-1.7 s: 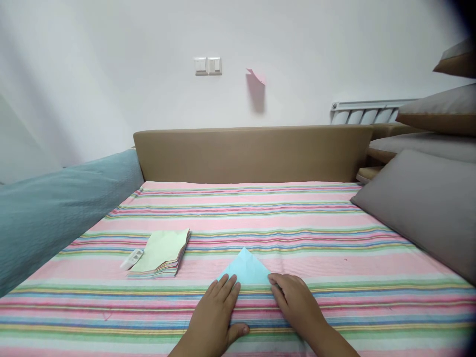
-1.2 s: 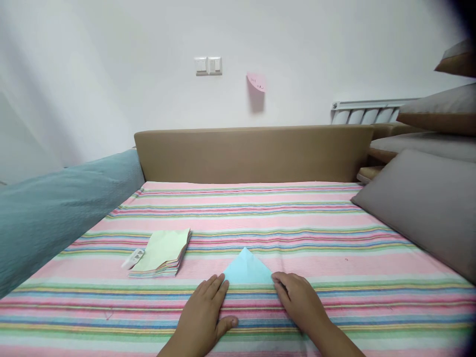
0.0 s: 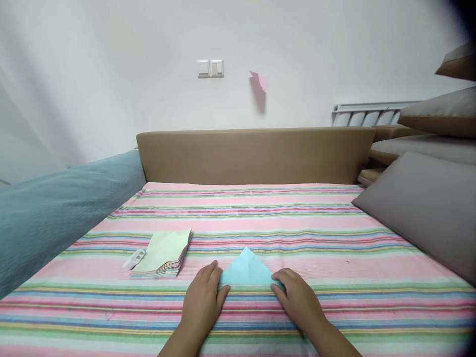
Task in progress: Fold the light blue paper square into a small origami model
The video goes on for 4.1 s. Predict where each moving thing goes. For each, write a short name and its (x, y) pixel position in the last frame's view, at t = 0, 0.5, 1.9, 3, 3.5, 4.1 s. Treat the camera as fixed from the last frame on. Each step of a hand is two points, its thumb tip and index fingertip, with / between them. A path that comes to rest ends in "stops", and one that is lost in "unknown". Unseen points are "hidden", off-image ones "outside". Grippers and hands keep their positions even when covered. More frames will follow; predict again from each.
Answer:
left hand: (225, 285)/(223, 272) (227, 285)/(227, 270) (225, 285)/(226, 270) (219, 282)/(226, 276) (216, 284)/(224, 284) (210, 290)/(224, 287)
right hand: (277, 284)/(272, 281) (276, 284)/(270, 270) (275, 284)/(270, 269) (275, 284)/(270, 269) (276, 285)/(272, 282) (282, 289)/(274, 290)

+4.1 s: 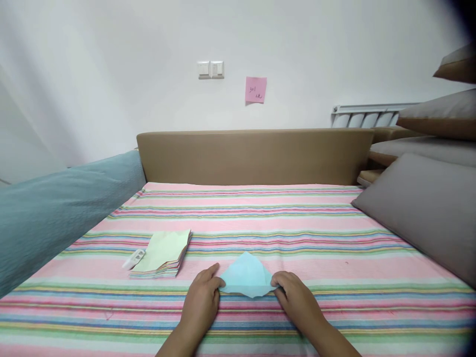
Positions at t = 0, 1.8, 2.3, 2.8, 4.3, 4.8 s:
light blue paper square: (248, 277) (250, 291) (250, 291) (248, 291) (247, 285) (246, 284)
left hand: (209, 290)/(223, 287) (232, 314)/(228, 277) (231, 314)/(228, 277) (233, 315)/(229, 276) (249, 321)/(256, 317) (243, 317)/(252, 315)

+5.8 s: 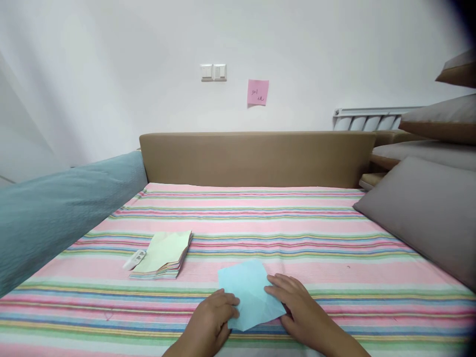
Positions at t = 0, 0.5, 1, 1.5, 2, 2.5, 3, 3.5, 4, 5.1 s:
light blue paper square: (249, 293) (250, 296) (248, 296) (247, 289) (246, 280) stops
left hand: (222, 325)/(240, 319) (216, 331)/(235, 323) (213, 324)/(234, 303) (216, 304)/(226, 295) (225, 294)/(222, 298) (226, 288)/(219, 298) (225, 289)/(219, 294) (231, 296)/(238, 290) (236, 307)/(244, 294) (218, 293)/(221, 278)
right hand: (292, 318)/(265, 290) (285, 305)/(263, 289) (283, 303)/(261, 294) (281, 302)/(263, 293) (270, 296)/(268, 299) (267, 286)/(273, 296) (267, 287)/(273, 296) (266, 287)/(273, 295) (266, 288)/(273, 295) (267, 293)/(269, 290)

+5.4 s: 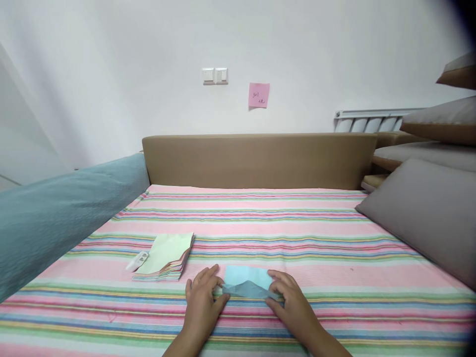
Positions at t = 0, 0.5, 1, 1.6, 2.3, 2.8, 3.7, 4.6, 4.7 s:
left hand: (219, 296)/(223, 290) (215, 303)/(227, 290) (228, 306)/(243, 294) (222, 303)/(241, 297) (217, 300)/(234, 299) (229, 302)/(226, 305) (227, 291)/(231, 281) (254, 331)/(253, 297) (251, 328)/(250, 297)
right hand: (271, 298)/(270, 297) (285, 308)/(272, 306) (275, 310)/(267, 316) (272, 320)/(260, 317) (284, 311)/(263, 295) (270, 296)/(271, 301) (268, 285)/(280, 298) (266, 292)/(277, 294) (267, 292)/(277, 294)

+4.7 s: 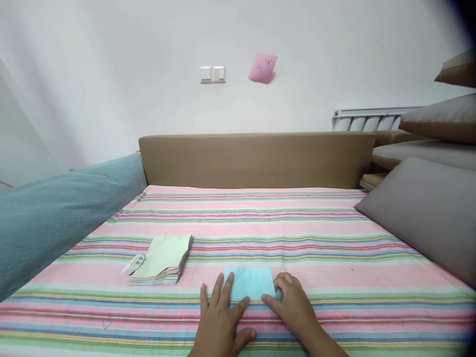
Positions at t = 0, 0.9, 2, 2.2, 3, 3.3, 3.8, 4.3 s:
light blue paper square: (251, 284) (249, 284) (247, 283) (247, 285) (250, 295) (251, 295) (251, 295) (247, 289)
left hand: (250, 332)/(250, 300) (226, 306)/(228, 308) (219, 303)/(223, 307) (216, 310)/(225, 311) (225, 310)/(234, 314) (235, 319)/(243, 318) (227, 314)/(242, 298) (221, 298)/(221, 296)
right hand: (267, 294)/(277, 296) (271, 296)/(276, 296) (270, 290)/(268, 289) (271, 291)/(269, 290) (280, 295)/(275, 305) (281, 293)/(276, 302) (281, 299)/(266, 299) (277, 298)/(270, 294)

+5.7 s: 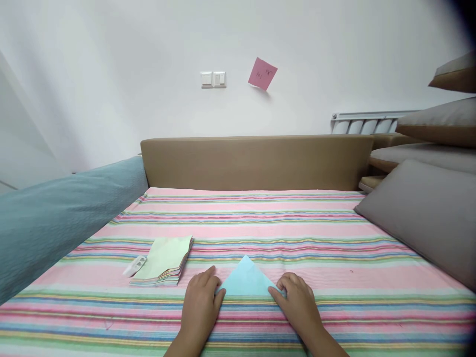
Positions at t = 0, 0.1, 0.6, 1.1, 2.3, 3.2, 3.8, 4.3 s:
left hand: (220, 288)/(222, 290) (224, 292)/(231, 290) (260, 337)/(257, 296) (240, 323)/(242, 298) (217, 300)/(221, 303) (217, 296)/(222, 286) (218, 297)/(221, 297) (219, 300)/(223, 299)
right hand: (274, 287)/(281, 293) (273, 287)/(281, 293) (273, 287)/(280, 293) (274, 288)/(281, 293) (273, 288)/(280, 294) (275, 289)/(280, 293) (278, 294)/(279, 294) (282, 294)/(280, 297)

